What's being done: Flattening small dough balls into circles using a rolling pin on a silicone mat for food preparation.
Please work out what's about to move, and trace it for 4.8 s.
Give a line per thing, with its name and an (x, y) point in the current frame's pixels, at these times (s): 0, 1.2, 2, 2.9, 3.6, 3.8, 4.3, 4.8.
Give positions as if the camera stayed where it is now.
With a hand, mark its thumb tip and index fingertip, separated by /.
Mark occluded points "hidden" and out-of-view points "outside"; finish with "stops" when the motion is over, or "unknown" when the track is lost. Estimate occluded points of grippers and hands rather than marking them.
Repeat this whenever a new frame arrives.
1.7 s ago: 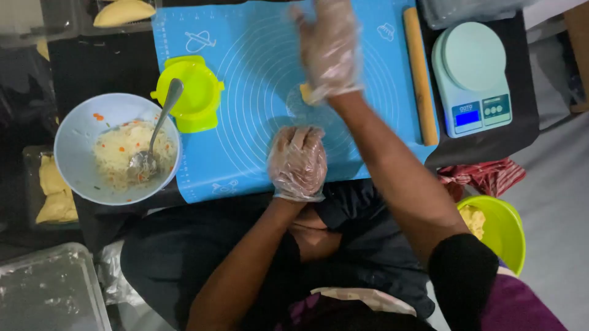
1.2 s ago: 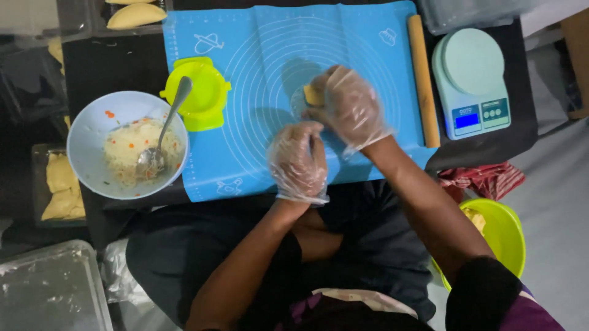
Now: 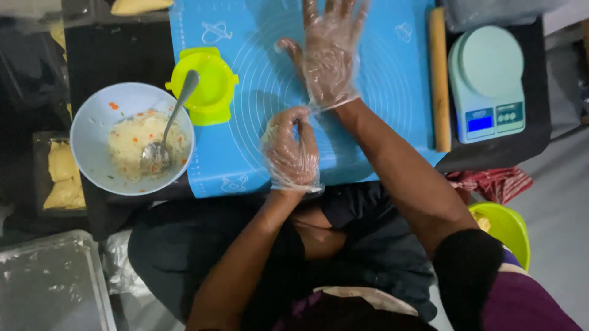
wooden rolling pin: (440, 80) (443, 93) (350, 89) (344, 96) (341, 93) (341, 92) (341, 97) (338, 96)
left hand: (303, 121)/(305, 111) (300, 119)/(310, 117) (305, 63)/(291, 39) (301, 67)/(290, 34) (302, 67)/(285, 36) (301, 67)/(284, 36) (314, 74)/(286, 44) (306, 74)/(283, 38)
right hand: (272, 35)/outside (421, 106)/(440, 104) (353, 99)/(334, 72) (353, 109)/(335, 76) (346, 108)/(329, 78) (346, 104)/(329, 78) (352, 114)/(329, 84) (351, 113)/(330, 86)

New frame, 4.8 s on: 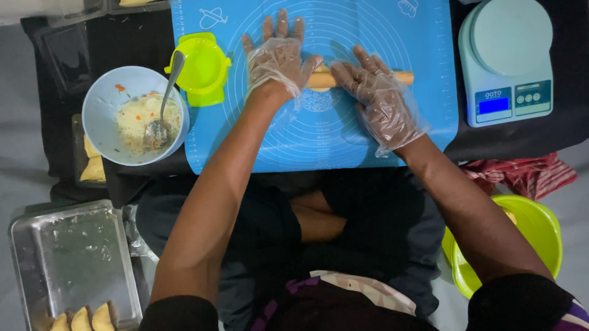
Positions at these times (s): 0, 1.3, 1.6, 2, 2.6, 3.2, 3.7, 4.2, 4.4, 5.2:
wooden rolling pin: (337, 80) (339, 102) (344, 88) (340, 81) (336, 76) (336, 77) (337, 73) (336, 73) (333, 73) (329, 74)
left hand: (318, 56)/(296, 17) (303, 60)/(285, 28) (306, 64)/(292, 38) (298, 53)/(283, 21) (299, 44)/(285, 11) (299, 37)/(282, 3) (299, 27)/outside (298, 22)/outside (297, 22)/outside (297, 29)/outside
right hand: (358, 98)/(331, 70) (353, 112)/(347, 80) (353, 95)/(348, 73) (337, 64)/(335, 45) (350, 46)/(340, 7) (353, 45)/(341, 3) (352, 43)/outside (352, 34)/outside (353, 38)/outside (352, 43)/outside

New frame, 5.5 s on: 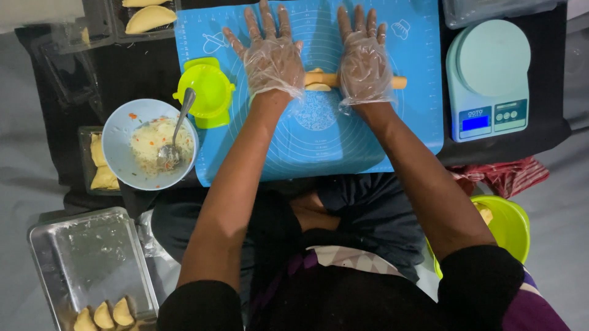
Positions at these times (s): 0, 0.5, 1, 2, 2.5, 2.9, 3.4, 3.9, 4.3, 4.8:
wooden rolling pin: (331, 80) (332, 84) (332, 88) (333, 99) (331, 108) (333, 128) (328, 110) (322, 121) (321, 127) (327, 130)
left hand: (300, 39)/(279, 5) (327, 64)/(288, 16) (320, 61)/(292, 17) (320, 59)/(292, 10) (318, 61)/(292, 12) (297, 76)/(284, 38) (325, 55)/(315, 32) (332, 56)/(329, 29) (351, 55)/(341, 24) (366, 58)/(360, 18)
right hand: (350, 51)/(342, 9) (340, 54)/(338, 17) (347, 62)/(336, 24) (328, 80)/(340, 46) (325, 100)/(337, 62) (335, 139)/(345, 104) (338, 126)/(346, 105) (328, 175)/(352, 136) (320, 180)/(330, 165) (323, 179)/(316, 182)

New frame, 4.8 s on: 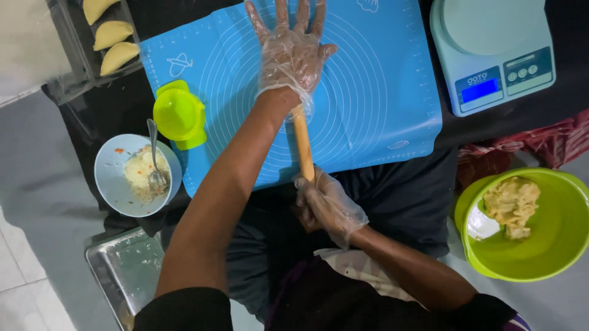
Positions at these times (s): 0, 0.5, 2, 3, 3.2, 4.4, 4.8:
wooden rolling pin: (301, 129) (308, 127) (303, 118) (340, 114) (308, 122) stops
left hand: (335, 40)/outside (355, 42)/outside (303, 29)/outside (411, 83)/(393, 22) (318, 45)/(291, 8) (329, 123)/(310, 82) (320, 114)/(300, 77)
right hand: (300, 182)/(298, 183) (304, 179)/(301, 181) (323, 165)/(310, 172) (346, 172)/(342, 181) (323, 171)/(312, 177) (315, 177)/(321, 153) (331, 123)/(330, 107)

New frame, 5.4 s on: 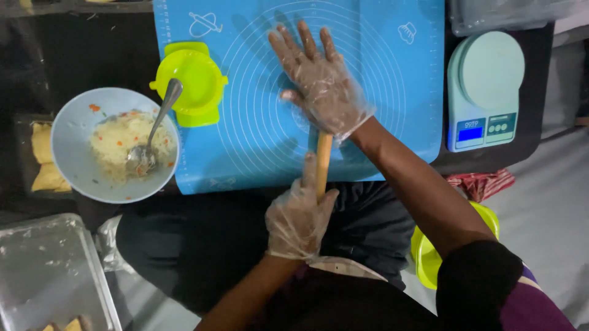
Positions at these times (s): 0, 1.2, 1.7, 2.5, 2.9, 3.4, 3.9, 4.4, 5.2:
wooden rolling pin: (326, 133) (313, 132) (330, 135) (304, 125) (291, 117) (337, 116) (317, 115) (298, 105) (335, 130)
left hand: (331, 194)/(303, 152) (324, 195)/(313, 198) (327, 193)/(324, 192) (314, 183)/(305, 182) (294, 175)/(299, 185) (330, 174)/(336, 187) (323, 179)/(317, 182) (296, 167)/(307, 173) (326, 168)/(320, 161)
right hand: (274, 98)/(274, 39) (235, 118)/(228, 41) (325, 31)/outside (237, 87)/(245, 12) (212, 84)/(212, 6) (303, 64)/outside (247, 97)/(259, 12) (214, 87)/outside (339, 175)/(329, 167)

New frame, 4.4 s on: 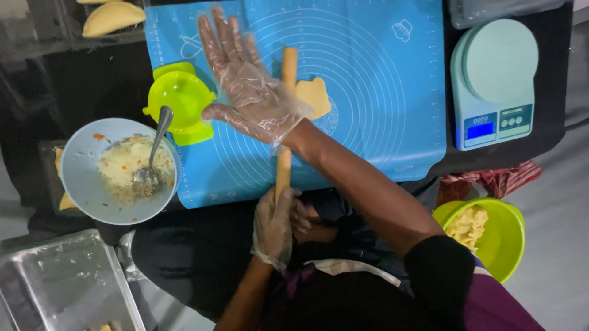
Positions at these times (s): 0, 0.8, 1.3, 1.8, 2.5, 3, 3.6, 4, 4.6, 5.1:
wooden rolling pin: (286, 129) (325, 151) (337, 153) (351, 154) (319, 156) (287, 162) (342, 105) (343, 92) (338, 60) (337, 59)
left hand: (288, 189)/(301, 193) (312, 197)/(308, 188) (358, 87)/(341, 40) (392, 90)/(379, 38) (331, 97)/(325, 57) (284, 100)/(266, 65) (308, 67)/(292, 43) (298, 59)/(280, 21) outside (297, 5)/outside
right hand: (200, 118)/(204, 25) (331, 197)/(322, 187) (348, 193)/(330, 190) (359, 189)/(346, 195) (319, 200)/(305, 194) (305, 220)/(301, 206) (394, 114)/(395, 110) (335, 84)/(340, 36) (323, 16)/outside (331, 54)/(342, 13)

